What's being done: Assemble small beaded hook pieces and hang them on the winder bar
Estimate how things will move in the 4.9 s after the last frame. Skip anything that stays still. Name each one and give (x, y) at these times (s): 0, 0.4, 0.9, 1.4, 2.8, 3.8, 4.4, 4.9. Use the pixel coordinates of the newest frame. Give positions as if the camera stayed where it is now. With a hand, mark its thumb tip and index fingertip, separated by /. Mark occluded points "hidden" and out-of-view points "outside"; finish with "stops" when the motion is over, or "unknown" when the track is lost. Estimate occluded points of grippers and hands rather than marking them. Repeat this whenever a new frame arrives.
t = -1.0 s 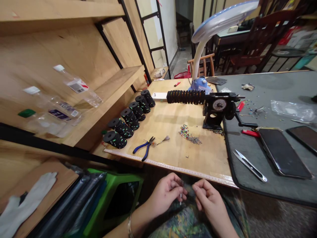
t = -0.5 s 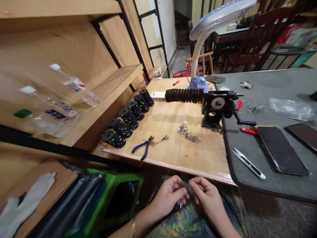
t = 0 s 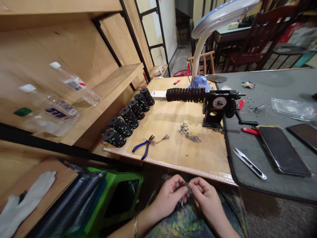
white-wrapped bundle of hooks: (182, 200) (183, 199) (181, 197) (180, 197) hidden hidden (174, 179) (173, 169)
left hand: (190, 187)/(185, 189) (189, 182)/(185, 186) (189, 181)/(184, 186) (189, 183)/(184, 186) (192, 197)/(188, 190) (179, 175)/(183, 178) (184, 180)/(185, 180) (186, 177)/(185, 184)
right hand: (188, 182)/(189, 188) (189, 182)/(190, 188) (187, 186)/(191, 195) (186, 186)/(190, 195) (192, 180)/(193, 187) (185, 194)/(189, 200) (191, 186)/(192, 191) (201, 182)/(199, 174)

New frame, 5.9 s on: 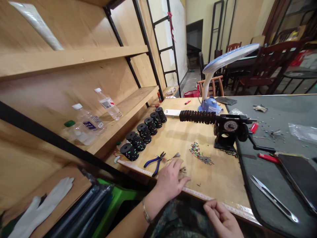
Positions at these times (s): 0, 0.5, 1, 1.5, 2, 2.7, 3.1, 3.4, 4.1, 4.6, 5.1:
orange-wrapped bundle of hooks: (162, 159) (163, 158) (183, 193) (194, 212) (195, 214) (187, 209) (186, 208) (187, 210) (190, 215) (190, 218) (184, 215)
left hand: (188, 177)/(185, 162) (160, 158)/(164, 159) (186, 195)/(181, 196) (201, 217)/(192, 217) (202, 217)/(193, 218) (199, 211)/(194, 215) (198, 211)/(194, 213) (199, 213)/(195, 215) (198, 221)/(195, 215) (194, 223)/(197, 223) (194, 217)/(197, 219)
right hand: (205, 205)/(204, 212) (205, 207)/(205, 215) (204, 208)/(203, 216) (198, 210)/(199, 219) (197, 209)/(199, 217) (199, 212)/(202, 225) (196, 215)/(201, 228) (198, 210)/(201, 222) (202, 206)/(203, 215) (203, 209)/(204, 218) (198, 214)/(198, 218)

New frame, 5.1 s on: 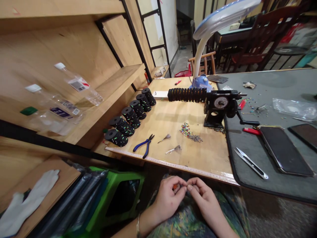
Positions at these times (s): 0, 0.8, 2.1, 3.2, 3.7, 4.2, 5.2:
white-wrapped bundle of hooks: (174, 149) (174, 149) (174, 149) (177, 144) (184, 192) (186, 196) (182, 200)
orange-wrapped bundle of hooks: (175, 187) hidden (160, 151) hidden (162, 148) stops
left hand: (184, 187)/(187, 189) (178, 177)/(181, 180) (160, 150)/(163, 145) (178, 145)/(179, 146) (192, 179)/(185, 180) (193, 183)/(187, 183) (192, 190)/(185, 188)
right hand: (187, 185)/(188, 188) (191, 186)/(195, 193) (191, 176)/(193, 181) (201, 176)/(200, 182) (194, 180)/(194, 187) (193, 176)/(193, 182) (192, 186)/(191, 191)

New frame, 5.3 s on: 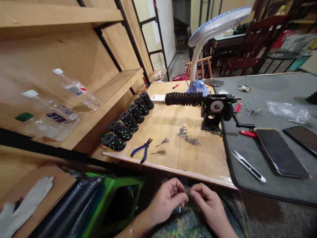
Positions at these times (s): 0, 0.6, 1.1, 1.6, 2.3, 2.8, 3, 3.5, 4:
white-wrapped bundle of hooks: (180, 206) (179, 207) (180, 209) (179, 197) (177, 191) (176, 190) (176, 189) (175, 188) (176, 191)
left hand: (190, 195)/(183, 194) (191, 197)/(183, 195) (192, 200)/(184, 197) (194, 208)/(186, 191) (187, 189)/(188, 192) (179, 176)/(184, 180) (171, 169)/(176, 170) (189, 189)/(189, 194) (187, 190)/(186, 194)
right hand: (190, 191)/(190, 197) (189, 190)/(188, 193) (189, 190)/(189, 196) (193, 185)/(193, 191) (188, 191)/(189, 196) (193, 199)/(196, 203) (194, 193)/(198, 200) (191, 191)/(195, 200) (185, 192)/(183, 193)

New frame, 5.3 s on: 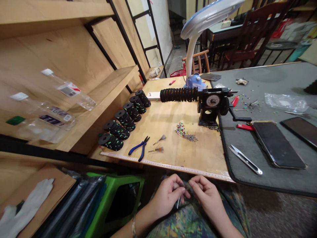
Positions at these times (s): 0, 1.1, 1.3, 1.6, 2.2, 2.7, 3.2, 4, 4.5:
right hand: (189, 180)/(191, 186) (186, 185)/(190, 193) (187, 187)/(189, 194) (188, 187)/(188, 193) (189, 189)/(187, 194) (189, 189)/(187, 194) (188, 188)/(185, 189) (188, 190)/(182, 191) (188, 190)/(188, 195)

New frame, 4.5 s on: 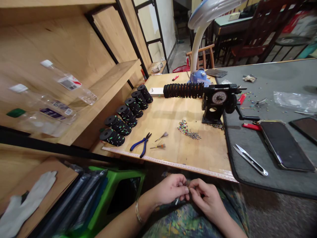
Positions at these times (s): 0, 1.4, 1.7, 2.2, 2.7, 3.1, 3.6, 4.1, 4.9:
white-wrapped bundle of hooks: (177, 200) hidden hidden hidden (176, 178) hidden hidden hidden hidden
left hand: (195, 190)/(188, 190) (189, 185)/(190, 186) (188, 181)/(188, 184) (172, 167)/(176, 169) (190, 179)/(189, 184) (189, 182)/(187, 189) (189, 184)/(188, 190) (186, 164)/(186, 170) (205, 144)/(206, 143)
right hand: (190, 188)/(189, 193) (193, 182)/(193, 186) (190, 187)/(193, 195) (195, 184)/(197, 191) (193, 185)/(195, 192) (210, 181)/(204, 169) (190, 187)/(188, 189) (197, 177)/(198, 183) (216, 169)/(213, 175)

